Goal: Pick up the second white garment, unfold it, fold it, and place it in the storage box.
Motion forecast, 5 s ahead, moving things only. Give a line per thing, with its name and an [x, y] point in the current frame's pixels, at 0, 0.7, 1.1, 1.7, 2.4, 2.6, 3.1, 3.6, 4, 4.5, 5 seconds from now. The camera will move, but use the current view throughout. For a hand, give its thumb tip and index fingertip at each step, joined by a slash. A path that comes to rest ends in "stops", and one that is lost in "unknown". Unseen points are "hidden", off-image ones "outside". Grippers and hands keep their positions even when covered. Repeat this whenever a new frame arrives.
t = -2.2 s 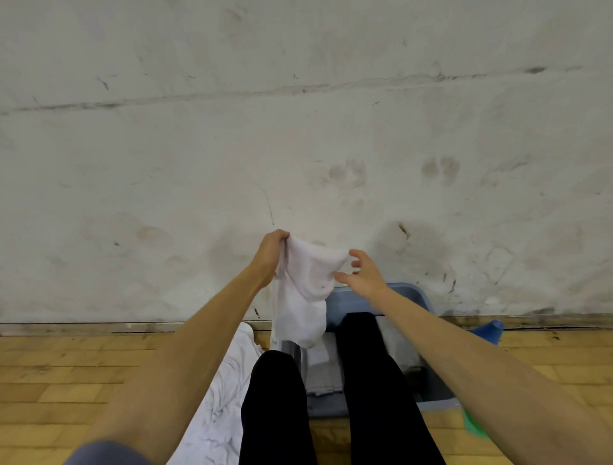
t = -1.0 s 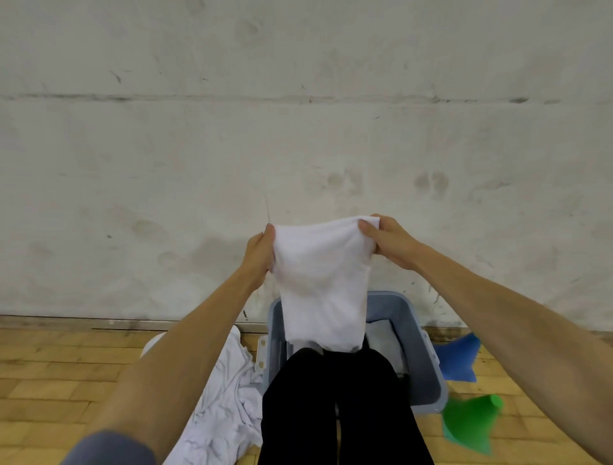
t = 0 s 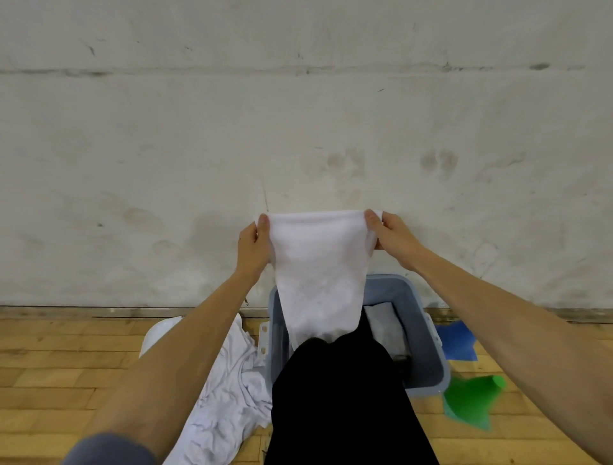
white underwear briefs: [320, 271] [345, 371] [343, 392] [335, 381] [332, 363] [331, 356] [337, 380] [340, 394] [352, 394] [320, 386] [328, 321]
left hand: [264, 216]/[261, 242] [283, 340]/[292, 363] [286, 364]/[294, 367] [281, 354]/[277, 361] [309, 316]/[303, 317] [301, 307]/[294, 307] [293, 354]/[296, 347] [287, 408]/[291, 410] [360, 414]/[356, 378] [370, 385]/[360, 350] [315, 304]/[305, 295]
right hand: [368, 211]/[360, 233] [399, 341]/[403, 365] [394, 364]/[394, 379] [374, 345]/[385, 356] [355, 312]/[352, 309] [353, 300]/[349, 297] [379, 353]/[382, 354] [395, 415]/[396, 415] [393, 387]/[405, 393] [383, 360]/[383, 355] [390, 299]/[383, 298]

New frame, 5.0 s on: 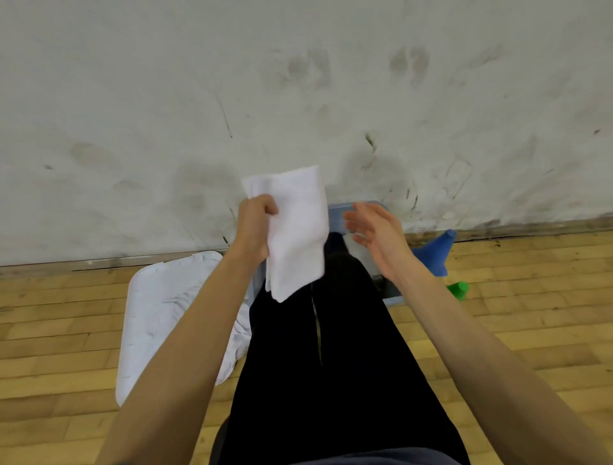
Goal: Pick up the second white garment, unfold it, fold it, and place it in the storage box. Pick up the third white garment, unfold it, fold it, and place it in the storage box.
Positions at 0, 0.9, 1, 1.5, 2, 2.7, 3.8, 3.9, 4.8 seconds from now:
white underwear briefs: [294, 230] [296, 256] [294, 266] [293, 277] [291, 276] stops
white underwear briefs: [190, 307] [190, 307] [190, 307] [190, 307] [190, 307] [190, 307] [198, 318] [197, 316] [193, 282]
left hand: [279, 214]/[268, 207] [286, 236]/[284, 238] [283, 247]/[281, 248] [282, 261]/[281, 260] [280, 265]/[270, 258] [231, 236]/[238, 234] [233, 333]/[231, 339] [228, 332]/[228, 335] [143, 264]/[151, 268]
right hand: [356, 206]/[349, 207] [306, 270]/[307, 264] [303, 279]/[303, 274] [301, 291]/[304, 287] [296, 298]/[301, 304] [259, 238]/[259, 241] [224, 327]/[225, 322] [223, 324]/[224, 321] [168, 248]/[160, 237]

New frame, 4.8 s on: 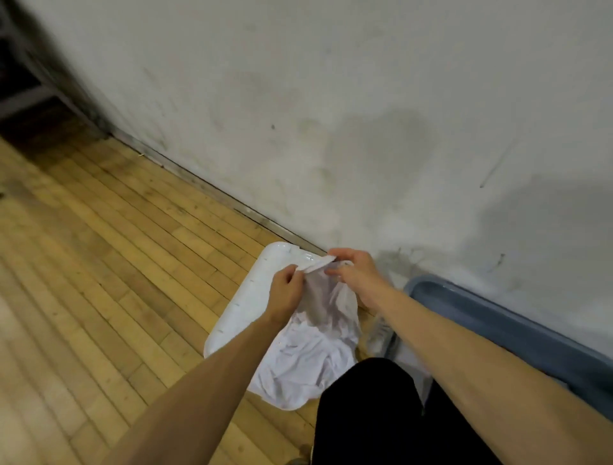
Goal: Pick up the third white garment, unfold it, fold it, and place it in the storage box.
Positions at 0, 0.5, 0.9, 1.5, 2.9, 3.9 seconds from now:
white underwear briefs: [324, 307] [338, 272] [366, 245] [455, 234] [576, 280] [549, 295]
left hand: [299, 274]/[304, 285] [338, 180]/[354, 177] [400, 91]/[424, 101] [382, 88]/[389, 88] [459, 361]/[457, 369] [425, 231]/[412, 227]
right hand: [331, 274]/[329, 256] [384, 208]/[390, 208] [424, 254]/[429, 256] outside outside outside

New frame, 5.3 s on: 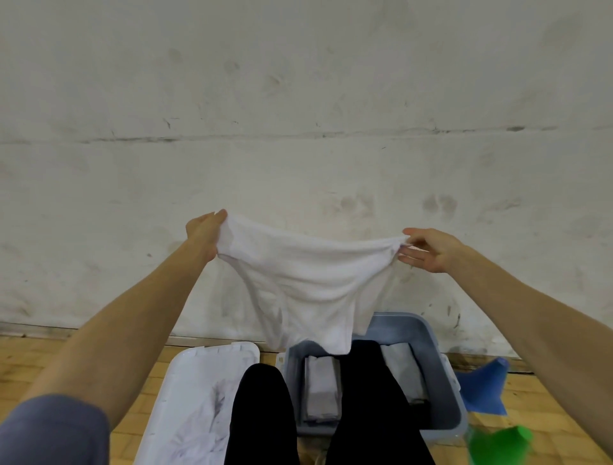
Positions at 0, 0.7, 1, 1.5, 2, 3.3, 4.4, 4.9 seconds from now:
white underwear briefs: [308, 281] [308, 260] [309, 284] [323, 299] [320, 299] [318, 305] [337, 280] [330, 273]
left hand: [228, 213]/[220, 218] [212, 208]/[208, 208] [220, 225]/[216, 218] [244, 271]/[244, 281] [257, 276]/[261, 280] [304, 259]/[305, 265] [296, 242]/[305, 253] [291, 240]/[298, 254]
right hand: [407, 243]/[402, 233] [403, 221]/[412, 209] [408, 241]/[408, 234] [404, 261]/[407, 257] [396, 270]/[393, 267] [349, 294]/[352, 285] [373, 237]/[367, 250] [369, 241]/[368, 260]

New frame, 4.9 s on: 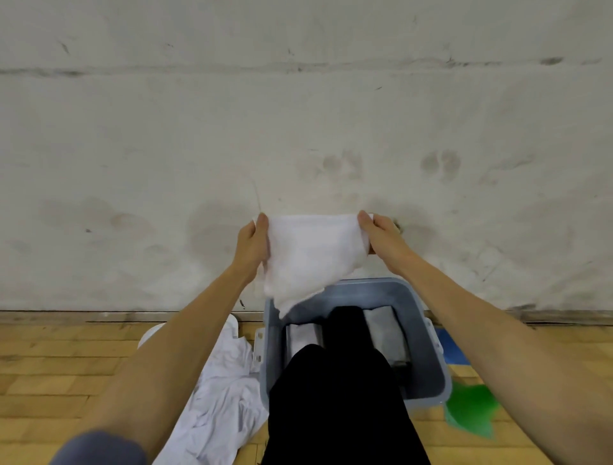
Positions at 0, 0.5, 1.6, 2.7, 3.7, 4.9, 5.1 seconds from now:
white underwear briefs: [312, 254] [320, 295] [335, 415] [329, 389] [331, 399] [318, 402] [331, 362]
left hand: [262, 215]/[272, 232] [257, 245]/[259, 272] [275, 387]/[281, 392] [296, 332]/[294, 335] [275, 367]/[281, 365] [348, 420]/[352, 373] [318, 371]/[322, 356]
right hand: [360, 214]/[358, 235] [373, 238]/[372, 262] [392, 394]/[402, 425] [360, 339]/[362, 353] [375, 375]/[374, 367] [378, 383]/[381, 368] [382, 356]/[379, 341]

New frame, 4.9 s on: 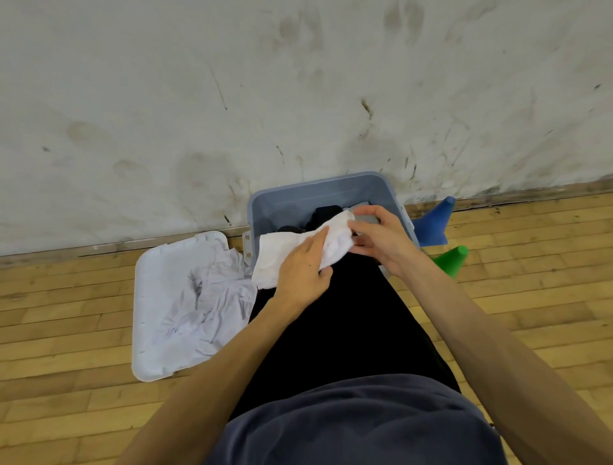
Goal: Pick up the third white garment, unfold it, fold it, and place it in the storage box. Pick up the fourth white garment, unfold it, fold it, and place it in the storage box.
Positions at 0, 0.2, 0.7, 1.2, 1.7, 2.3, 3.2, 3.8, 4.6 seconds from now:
white underwear briefs: [299, 249] [306, 216] [298, 157] [296, 228] [293, 251] [292, 247] [281, 237] stops
white underwear briefs: [216, 302] [216, 302] [216, 302] [216, 302] [216, 302] [216, 302] [216, 302] [216, 285] [190, 263]
left hand: [325, 260]/[325, 223] [295, 222]/[298, 212] [280, 142]/[292, 137] [282, 211]/[282, 210] [282, 236]/[280, 235] [282, 236]/[274, 231] [184, 281]/[187, 275] [221, 308]/[212, 309] [174, 290]/[175, 293]
right hand: [347, 223]/[351, 213] [349, 197]/[346, 188] [319, 177]/[315, 170] [308, 237]/[308, 236] [304, 264]/[303, 263] [305, 262]/[306, 267] [217, 251]/[217, 254] [234, 292]/[233, 284] [195, 250]/[199, 250]

